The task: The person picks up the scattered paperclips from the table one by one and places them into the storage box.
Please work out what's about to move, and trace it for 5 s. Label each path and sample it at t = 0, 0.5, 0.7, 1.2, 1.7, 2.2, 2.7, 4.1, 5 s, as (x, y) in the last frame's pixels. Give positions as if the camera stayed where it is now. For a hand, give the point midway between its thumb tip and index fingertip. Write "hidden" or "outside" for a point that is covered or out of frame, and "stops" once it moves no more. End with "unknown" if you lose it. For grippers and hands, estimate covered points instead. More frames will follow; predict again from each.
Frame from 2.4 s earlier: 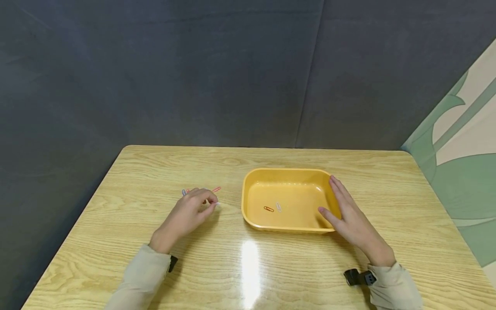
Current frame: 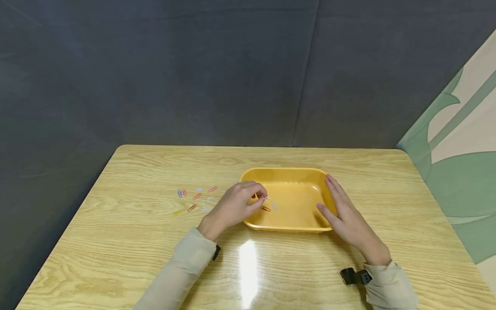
left hand: (271, 199) (277, 201) (277, 201) (281, 200) (278, 201) (278, 203) (279, 202) (264, 194) (241, 195)

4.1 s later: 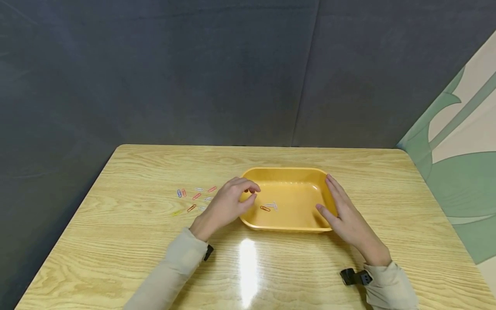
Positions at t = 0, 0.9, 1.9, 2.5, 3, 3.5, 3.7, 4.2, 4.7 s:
left hand: (263, 194) (241, 195) (226, 205) (217, 208) (212, 210) (208, 212) stops

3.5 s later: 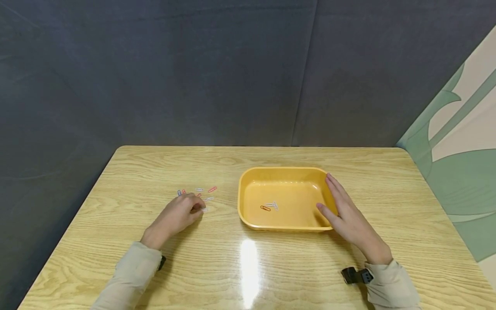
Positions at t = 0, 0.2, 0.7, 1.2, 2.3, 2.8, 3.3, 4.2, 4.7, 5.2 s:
white paperclip: (205, 210) (205, 210) (205, 211) (206, 212) (206, 211) (207, 212) (209, 211) (215, 205) (222, 197) (229, 195)
left hand: (209, 213) (208, 213) (207, 214) (207, 215) (209, 214) (212, 214) (213, 214) (219, 207) (226, 199) (233, 196)

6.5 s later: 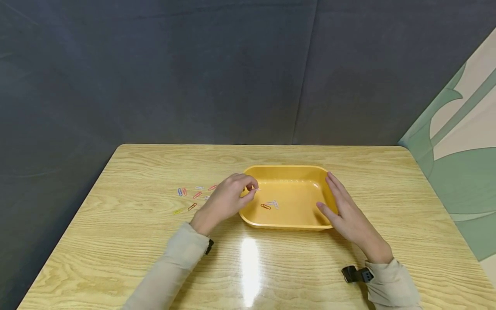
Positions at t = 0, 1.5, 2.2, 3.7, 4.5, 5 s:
white paperclip: (257, 189) (272, 191) (272, 196) stops
left hand: (262, 191) (278, 193) (276, 196) (269, 188) (249, 184) (239, 185)

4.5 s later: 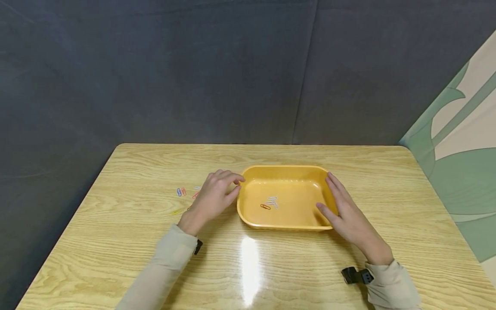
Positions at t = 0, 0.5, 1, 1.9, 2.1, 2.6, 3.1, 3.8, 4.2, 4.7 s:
white paperclip: (208, 197) (208, 197) (208, 197) (208, 197) (208, 197) (208, 197) (209, 199) (210, 201) (214, 199) (219, 196)
left hand: (248, 184) (238, 186) (229, 191) (219, 196) (217, 198) (215, 200) (213, 202) (214, 203) (219, 200) (224, 197)

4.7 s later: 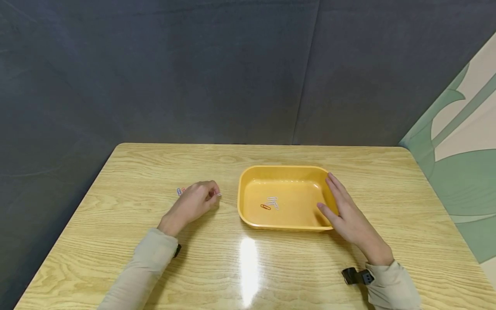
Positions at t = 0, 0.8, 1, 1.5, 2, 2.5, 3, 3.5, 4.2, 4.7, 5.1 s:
white paperclip: (219, 195) (228, 185) (232, 184) (243, 185) (256, 189) (265, 192) (272, 196) (276, 200) (277, 203) (277, 206) (276, 207)
left hand: (224, 197) (232, 186) (237, 186) (248, 186) (260, 191) (270, 194) (276, 198) (281, 201) (282, 204) stops

